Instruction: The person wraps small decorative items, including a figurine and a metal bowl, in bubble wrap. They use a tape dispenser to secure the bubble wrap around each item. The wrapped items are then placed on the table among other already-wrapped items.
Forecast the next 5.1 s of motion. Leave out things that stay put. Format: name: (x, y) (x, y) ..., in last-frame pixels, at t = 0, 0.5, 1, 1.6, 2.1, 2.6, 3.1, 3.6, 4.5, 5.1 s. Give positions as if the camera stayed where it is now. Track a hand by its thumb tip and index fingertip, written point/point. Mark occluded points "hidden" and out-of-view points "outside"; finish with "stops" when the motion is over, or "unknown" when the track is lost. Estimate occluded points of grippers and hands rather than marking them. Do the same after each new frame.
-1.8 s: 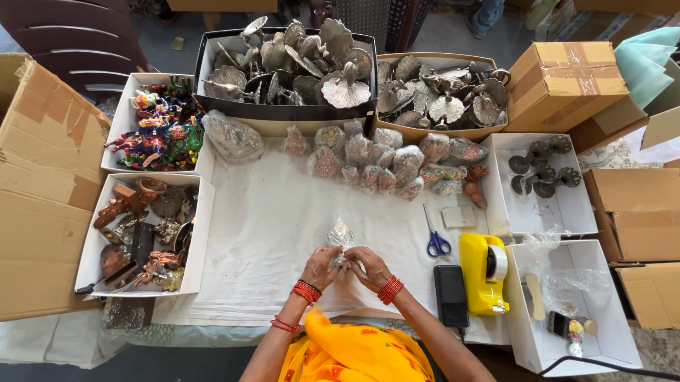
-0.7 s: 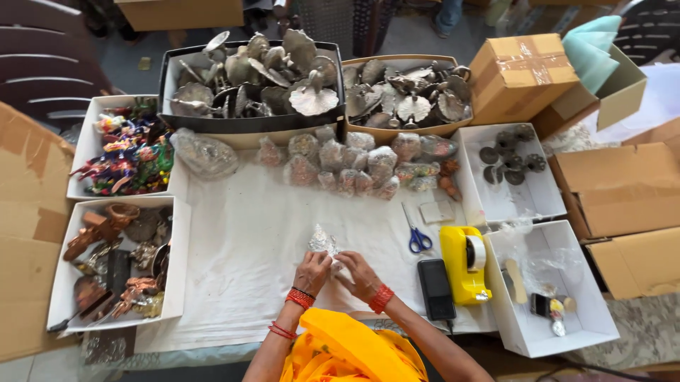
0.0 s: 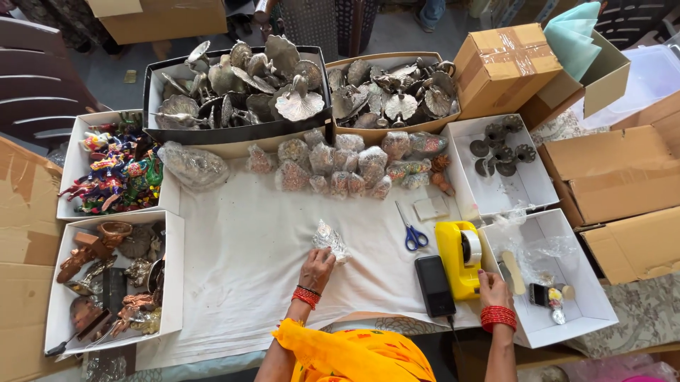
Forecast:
left hand: (329, 262)/(332, 257) (330, 261)/(332, 257) (330, 263)/(332, 258) (331, 262)/(333, 258) (330, 263)/(332, 258) (330, 264)/(332, 259) (331, 265)/(329, 251) (330, 258)/(328, 253) (333, 254)/(315, 240) (326, 243)/(315, 239)
right hand: (482, 270)/(485, 276) (472, 278)/(476, 282) (479, 281)/(479, 284) (491, 297)/(488, 296) (478, 308)/(477, 308) (481, 308)/(478, 305) (423, 273)/(419, 273) (336, 240)/(337, 241) (327, 245)/(331, 247) (326, 248)/(332, 249)

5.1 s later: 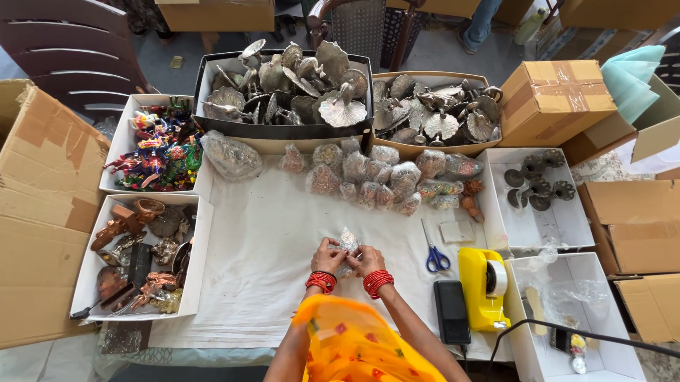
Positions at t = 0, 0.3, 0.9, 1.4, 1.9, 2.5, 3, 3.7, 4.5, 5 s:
left hand: (347, 252)/(337, 246) (347, 252)/(343, 241) (347, 254)/(319, 232) (348, 257)/(324, 242) (349, 254)/(343, 249) (351, 262)/(349, 258) (355, 262)/(350, 259) (346, 258)/(350, 261) (349, 274)/(349, 266) (332, 257)/(328, 252)
right hand: (347, 257)/(353, 259) (348, 259)/(366, 234) (347, 259)/(363, 239) (354, 261)/(367, 242) (359, 261)/(366, 248) (375, 249)/(368, 253) (380, 257)/(375, 249) (372, 279)/(357, 259) (355, 281)/(351, 268) (355, 274)/(352, 270)

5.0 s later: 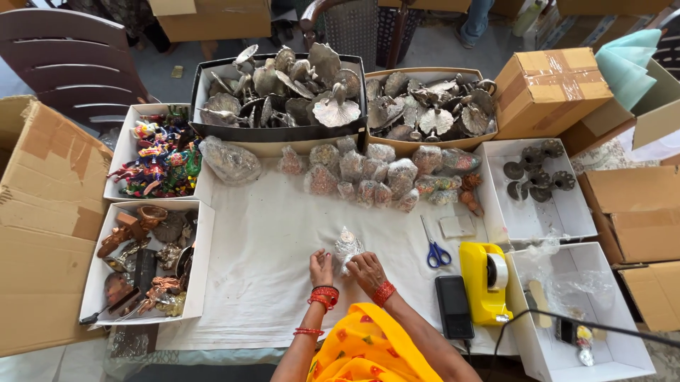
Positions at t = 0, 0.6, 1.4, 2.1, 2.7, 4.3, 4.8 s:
bubble-wrapped small figurine: (347, 247) (349, 250) (350, 236) (360, 248) (366, 246) (286, 175) (287, 174)
left hand: (330, 253)/(325, 248) (339, 251)/(333, 260) (350, 250)/(353, 243) (378, 255)/(343, 236) (370, 266)/(362, 236) (293, 187)/(282, 166) (296, 185)/(280, 165)
right hand: (352, 268)/(349, 265) (368, 249)/(364, 253) (385, 247)/(380, 240) (390, 251)/(379, 247) (384, 250)/(370, 252) unknown

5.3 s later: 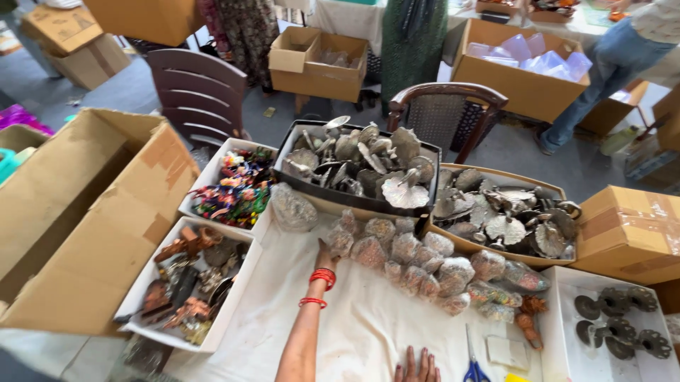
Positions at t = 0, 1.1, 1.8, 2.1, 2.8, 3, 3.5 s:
silver metal figurine: hidden (195, 292) (199, 284) (184, 268) (371, 355) (396, 356) (417, 356)
left hand: (342, 255)/(320, 234) (207, 285)/(208, 277) (212, 282)/(215, 276) (183, 261)/(184, 255) (357, 359)/(367, 348) (375, 375)/(388, 369) (400, 374)/(398, 345)
right hand: (399, 363)/(410, 347) (397, 355)/(410, 338) (400, 358)/(412, 342) (395, 357)/(408, 340) (401, 347)/(366, 333) (394, 361)/(387, 334) (399, 362)/(414, 337)

